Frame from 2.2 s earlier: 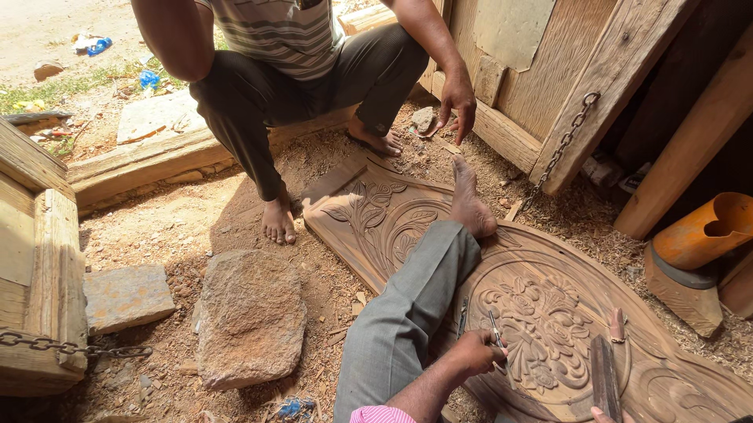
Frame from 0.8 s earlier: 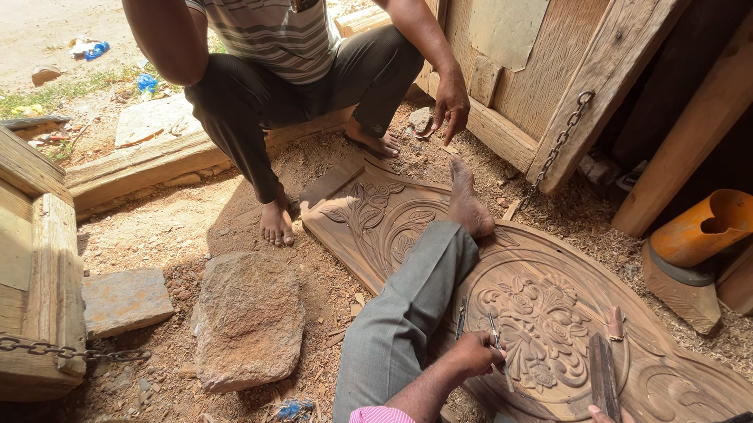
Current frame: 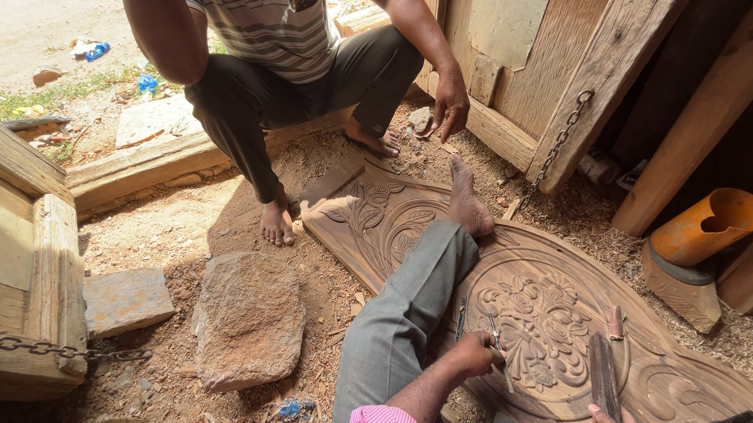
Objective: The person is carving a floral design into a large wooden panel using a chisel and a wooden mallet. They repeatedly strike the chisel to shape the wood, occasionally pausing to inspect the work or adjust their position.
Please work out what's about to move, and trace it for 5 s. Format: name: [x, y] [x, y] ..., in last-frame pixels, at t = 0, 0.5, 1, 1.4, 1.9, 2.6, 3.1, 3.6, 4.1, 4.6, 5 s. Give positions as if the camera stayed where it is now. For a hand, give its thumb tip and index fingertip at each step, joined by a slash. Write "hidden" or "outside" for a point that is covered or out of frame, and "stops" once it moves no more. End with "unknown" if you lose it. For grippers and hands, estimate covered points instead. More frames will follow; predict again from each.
thin metal chisel: [498, 348] [498, 347] [501, 348] [483, 339] [480, 322] [479, 326] [488, 327] [482, 326] [482, 326] [496, 329] [518, 342]
dark wooden stick mallet: [604, 382] [605, 386] [604, 394] [604, 419] [602, 421] [600, 418] [605, 422] [598, 416] [597, 418] [601, 417] outside
left hand: [505, 355]/[503, 353] [505, 354]/[504, 350] [507, 355]/[506, 351] [496, 345]/[495, 332] [488, 329]/[486, 318] [487, 331]/[487, 320] [492, 338]/[495, 327] [491, 337]/[493, 329] [491, 339]/[492, 331] [500, 342]/[496, 329] [514, 346]/[515, 338]
right hand: [560, 355]/[574, 342] [575, 386]/[577, 376] [590, 398]/[590, 395] [597, 412]/[593, 412] [593, 407]/[590, 405] [592, 405]/[591, 402] [593, 406]/[590, 408] [586, 404]/[585, 407] [584, 403]/[583, 409] [594, 411]/[591, 411] outside

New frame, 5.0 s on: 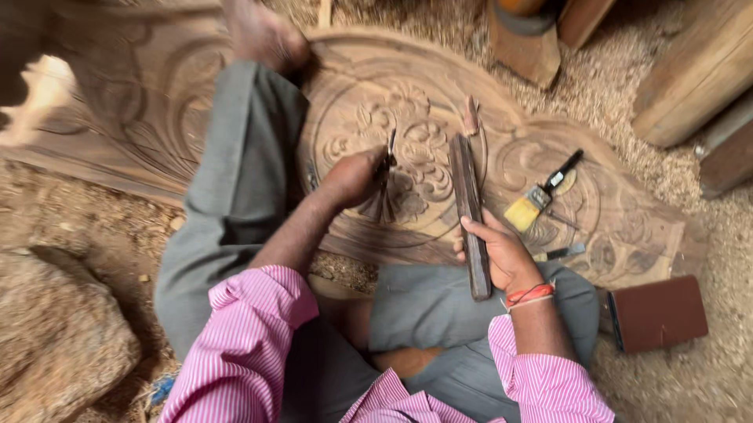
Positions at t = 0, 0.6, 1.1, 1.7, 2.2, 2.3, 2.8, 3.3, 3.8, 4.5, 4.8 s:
thin metal chisel: [387, 165] [392, 161] [393, 161] [399, 166] [400, 168] [399, 169] [400, 171] stops
dark wooden stick mallet: [469, 216] [471, 211] [476, 180] [447, 149] [471, 146] [442, 155] [466, 154] [477, 150] [471, 156] [477, 156] [460, 164]
left hand: [385, 171]/[383, 162] [390, 177]/[385, 171] [388, 176]/[385, 172] [391, 179]/[390, 173] [394, 180]/[390, 178] [395, 180]/[390, 177] [394, 182]/[391, 180] [395, 185]/[390, 180] stops
right hand: [467, 221]/[462, 215] [468, 222]/[463, 214] [465, 209]/[482, 174] [441, 182]/[461, 133] [450, 168]/[467, 122] [449, 175]/[459, 127] [454, 175]/[465, 124] [457, 169]/[475, 116] [457, 178]/[468, 132] [457, 171]/[471, 125] [454, 183]/[461, 135]

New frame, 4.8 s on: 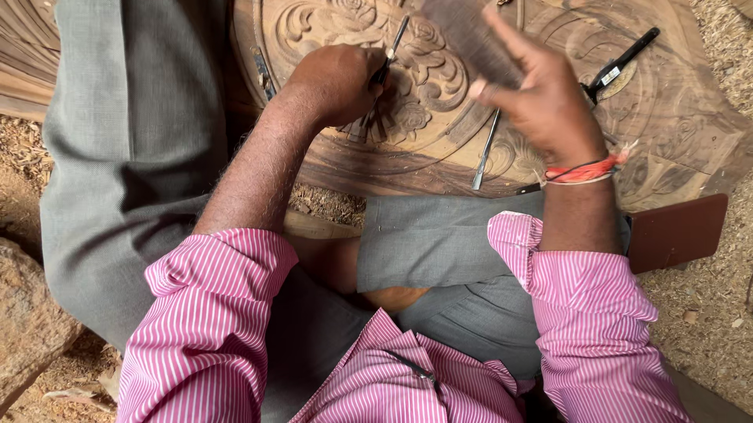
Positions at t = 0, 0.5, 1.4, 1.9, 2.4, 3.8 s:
thin metal chisel: [386, 63] [383, 62] [380, 71] [337, 49] [342, 175] [381, 83]
dark wooden stick mallet: [482, 53] [508, 38] [490, 56] [527, 45] [546, 110] [500, 119]
left hand: [375, 85]/[367, 76] [374, 86]/[368, 74] [371, 94]/[364, 82] [345, 87]/[335, 70] [351, 191]/[343, 172] [385, 73]/[385, 68]
right hand: [471, 84]/outside [476, 64]/outside [469, 94]/[490, 4] [512, 65]/outside [539, 121]/[525, 127] [518, 104]/[491, 101]

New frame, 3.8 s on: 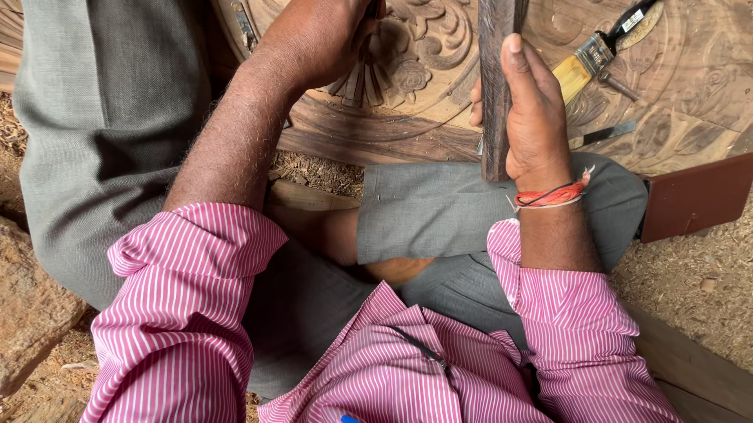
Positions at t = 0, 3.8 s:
dark wooden stick mallet: [497, 65] [501, 26]
right hand: [516, 42]/[488, 44] [484, 32]/[509, 32]

